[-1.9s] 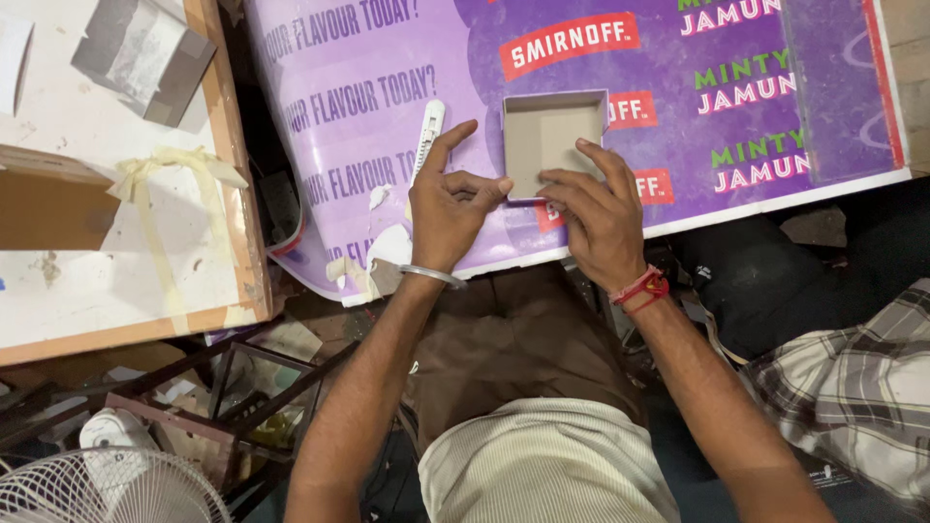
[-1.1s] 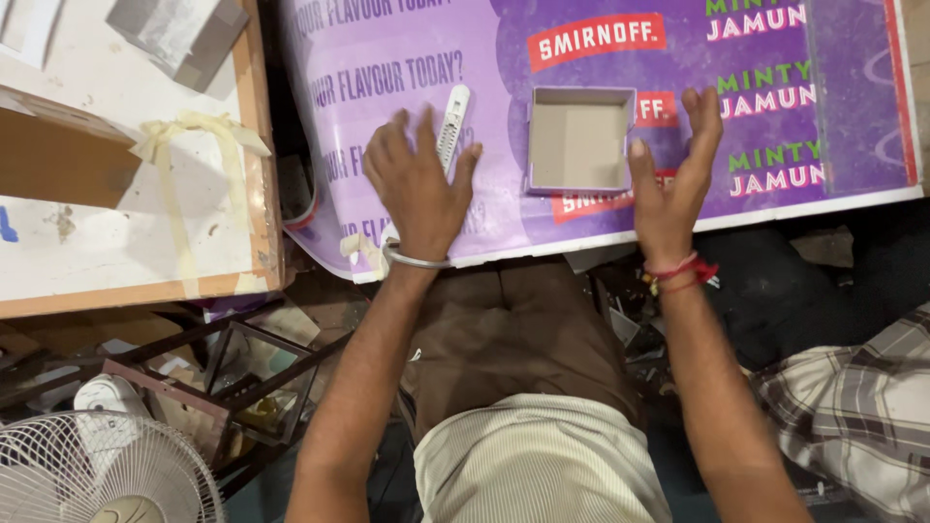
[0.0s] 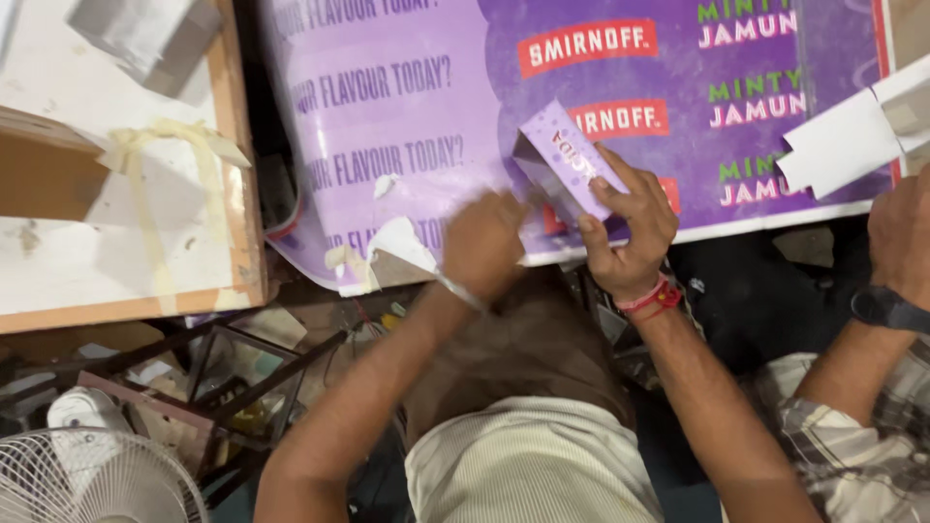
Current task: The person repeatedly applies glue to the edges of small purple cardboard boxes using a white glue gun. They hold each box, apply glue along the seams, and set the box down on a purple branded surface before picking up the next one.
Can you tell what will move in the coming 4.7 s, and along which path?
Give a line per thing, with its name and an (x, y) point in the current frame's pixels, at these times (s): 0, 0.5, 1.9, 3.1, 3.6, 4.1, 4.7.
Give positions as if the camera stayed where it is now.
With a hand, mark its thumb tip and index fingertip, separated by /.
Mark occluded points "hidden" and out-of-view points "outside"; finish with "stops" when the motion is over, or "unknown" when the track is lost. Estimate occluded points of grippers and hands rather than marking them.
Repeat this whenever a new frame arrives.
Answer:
white stick-shaped tool: (523, 206) hidden (514, 175) (525, 228) (507, 190) (522, 205) (507, 186)
small purple cardboard box: (570, 167) (563, 161) (559, 166) (542, 145) (577, 187) (572, 182) (572, 177)
left hand: (517, 209)/(547, 177) (539, 230)/(553, 210) (507, 186)/(519, 169) (539, 224)/(545, 209) (507, 197)/(508, 180) (521, 223)/(520, 230) (508, 207)/(514, 187)
right hand: (581, 201)/(598, 177) (567, 186)/(590, 164) (551, 218)/(614, 161) (518, 178)/(540, 99) (590, 226)/(619, 185) (582, 217)/(614, 183) (584, 212)/(614, 180)

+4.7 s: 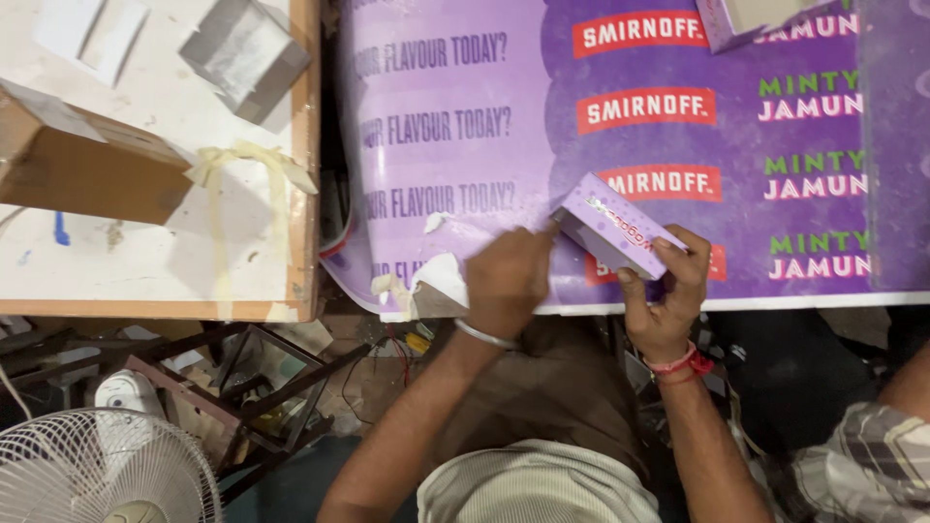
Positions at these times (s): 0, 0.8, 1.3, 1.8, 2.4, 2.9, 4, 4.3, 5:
white stick-shaped tool: (549, 227) (567, 269) (464, 210) (480, 211) (490, 214) (494, 217) (561, 267) hidden hidden
small purple cardboard box: (616, 230) (617, 215) (589, 313) hidden hidden hidden hidden hidden hidden
small purple cardboard box: (756, 12) (756, 12) (756, 12) (756, 12) (621, 195) (621, 242) (618, 244) (604, 221) (604, 225)
left hand: (547, 247)/(556, 228) (580, 277)/(582, 260) (476, 223)/(454, 200) (489, 226)/(470, 207) (499, 225)/(480, 203) (503, 226)/(486, 204) (545, 269)/(554, 245) (578, 293)/(584, 278) (566, 279)/(588, 247)
right hand: (622, 264)/(658, 240) (618, 256)/(665, 227) (596, 273)/(558, 238) (642, 60)/outside (674, 198)/(709, 179) (658, 196)/(657, 188) (600, 231)/(605, 179) (597, 220)/(603, 181) (596, 211)/(600, 173)

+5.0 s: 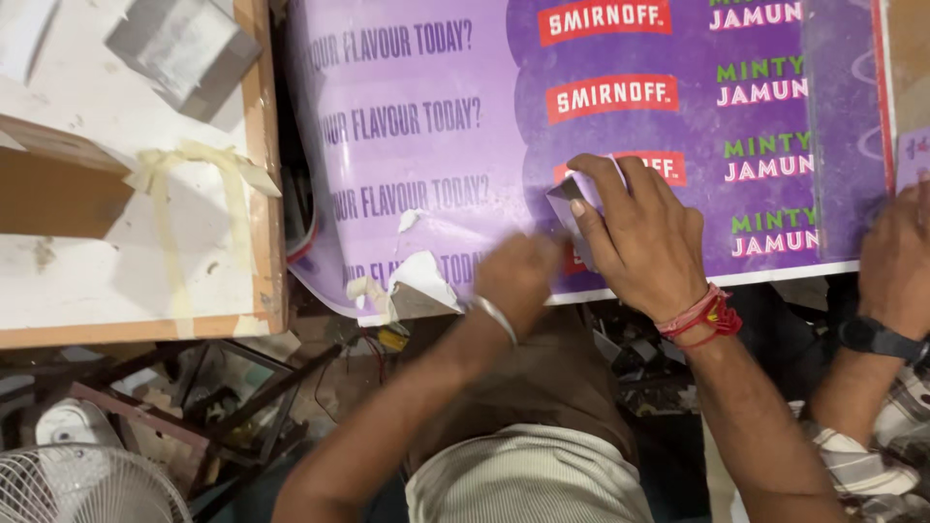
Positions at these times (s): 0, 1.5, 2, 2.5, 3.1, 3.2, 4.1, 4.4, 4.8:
white stick-shaped tool: hidden (536, 235) (565, 282) (543, 249) (544, 279) (544, 284) (496, 236) (509, 229) (491, 217)
small purple cardboard box: (590, 212) (603, 234) (589, 229) (588, 233) (576, 236) (574, 223) (571, 232) (564, 221) (562, 215)
left hand: (548, 268)/(567, 234) (526, 242)/(535, 217) (539, 278)/(556, 252) (520, 272)/(544, 235) (545, 293)/(565, 263) (546, 309)/(564, 279) (500, 250)/(518, 227) (494, 253)/(516, 234) (475, 246)/(488, 224)
right hand: (575, 198)/(575, 160) (572, 277)/(629, 241) (591, 288)/(604, 241) (596, 289)/(609, 248) (573, 265)/(596, 231) (575, 250)/(597, 210) (570, 271)/(605, 257) (562, 269)/(601, 250) (562, 267)/(598, 248)

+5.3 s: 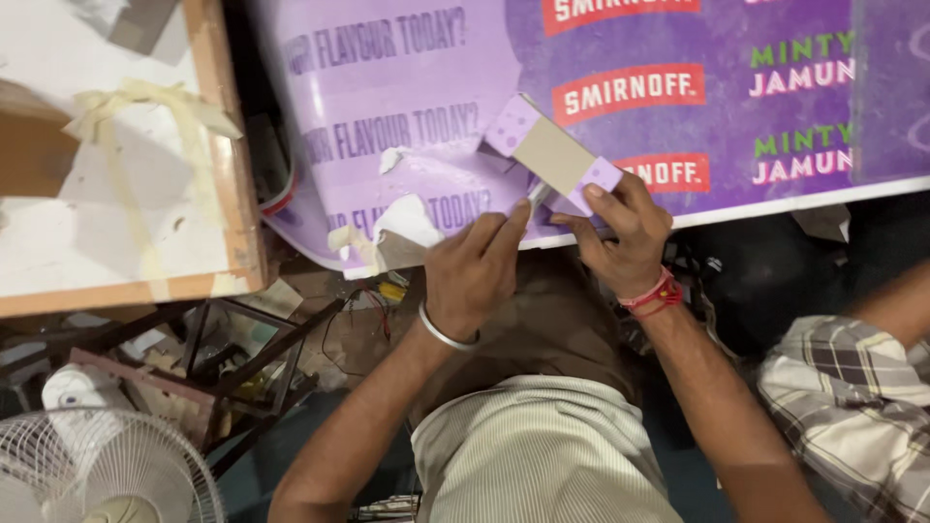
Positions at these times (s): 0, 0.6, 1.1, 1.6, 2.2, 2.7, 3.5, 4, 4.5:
white stick-shaped tool: (529, 203) (541, 209) (520, 203) (498, 196) (382, 150) (415, 156) (430, 148) (440, 144) (442, 147)
small purple cardboard box: (551, 155) (540, 154) (583, 210) (570, 206) (548, 232) hidden hidden hidden hidden
small purple cardboard box: hidden hidden hidden outside outside outside (615, 151) (584, 155) (580, 157)
left hand: (508, 239)/(518, 209) (513, 240)/(527, 204) (503, 225)/(513, 197) (513, 237)/(523, 203) (388, 181)/(375, 155) (416, 162)/(401, 131) (432, 156)/(420, 124) (439, 155)/(426, 117) (441, 158)/(428, 121)
right hand: (562, 212)/(592, 190) (564, 198)/(588, 178) (570, 238)/(619, 212) (564, 236)/(595, 203) (601, 226)/(584, 189) (521, 27)/outside (636, 99)/(634, 80) (596, 125)/(600, 79) (585, 135)/(590, 94)

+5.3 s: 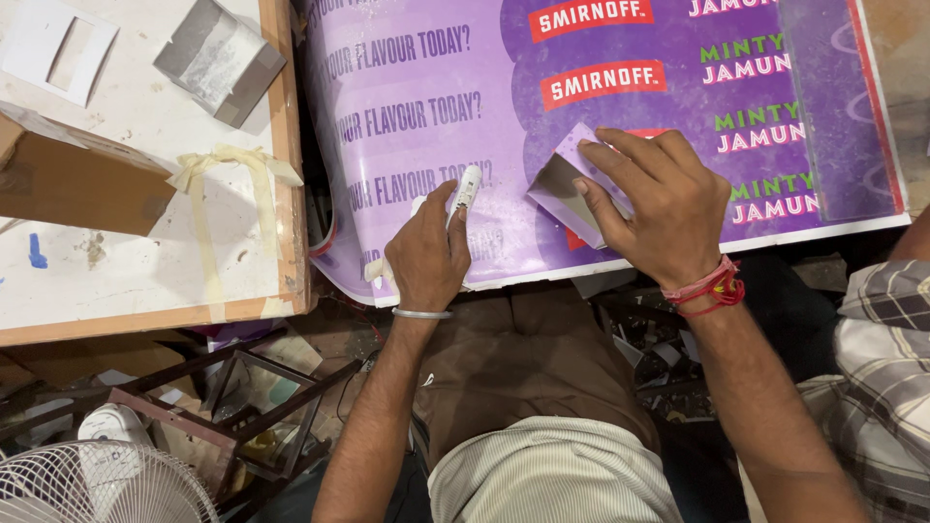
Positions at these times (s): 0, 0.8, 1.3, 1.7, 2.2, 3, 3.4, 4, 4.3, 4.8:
white stick-shaped tool: (461, 202) (488, 229) hidden hidden hidden (515, 247) (469, 209) (505, 158) stops
small purple cardboard box: (584, 189) (580, 193) (576, 206) (572, 209) (575, 203) (598, 212) (579, 212) (601, 213) (589, 192) (589, 197)
left hand: (460, 213)/(450, 185) (498, 237)/(490, 213) (545, 268)/(554, 243) (535, 259)/(544, 232) (545, 254)/(555, 239) (522, 247)/(521, 228) (474, 226)/(462, 207) (528, 239)/(523, 204) (531, 241)/(524, 202) (557, 243)/(558, 220)
right hand: (582, 177)/(589, 148) (573, 195)/(577, 168) (570, 208)/(573, 183) (569, 214)/(574, 188) (567, 207)/(574, 161) (609, 231)/(659, 189) (633, 172)/(656, 141) (581, 282)/(581, 255) (635, 237)/(633, 210) (597, 251)/(610, 241)

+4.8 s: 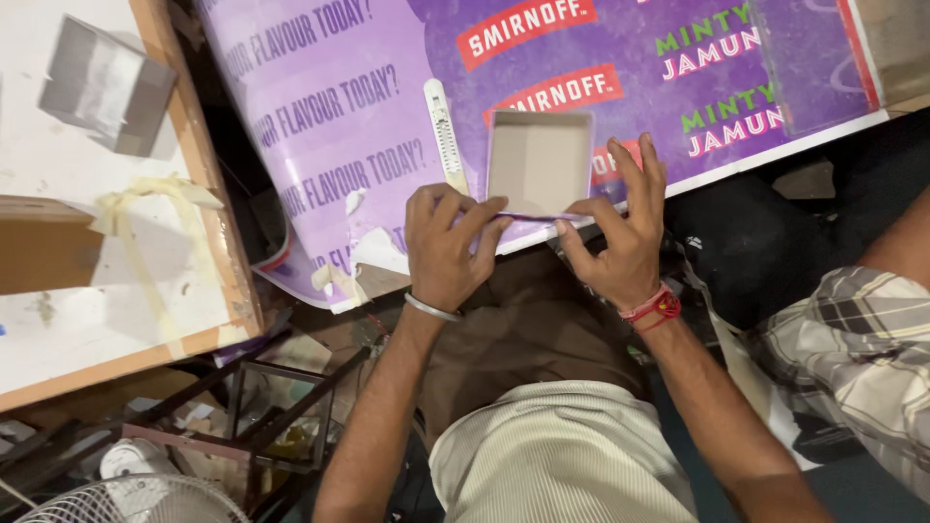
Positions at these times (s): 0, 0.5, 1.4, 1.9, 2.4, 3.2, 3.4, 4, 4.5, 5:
small purple cardboard box: (539, 164) (529, 165) (515, 157) (521, 151) (527, 150) (527, 145) (526, 145) (519, 142) (511, 156) (531, 151)
left hand: (509, 222)/(504, 199) (526, 214)/(500, 219) (515, 214)/(489, 213) (508, 209)/(510, 205) (522, 216)/(496, 195) (519, 214)/(526, 197) (524, 206)/(512, 201) (515, 199)/(520, 194) (479, 167)/(445, 136) (461, 145)/(427, 113)
right hand: (557, 221)/(572, 208) (546, 206)/(564, 209) (532, 212)/(547, 204) (545, 202)/(548, 196) (537, 206)/(550, 191) (532, 190)/(539, 162) (535, 210)/(537, 172) (548, 210)/(545, 162) (552, 195)/(597, 119) (567, 132)/(569, 89)

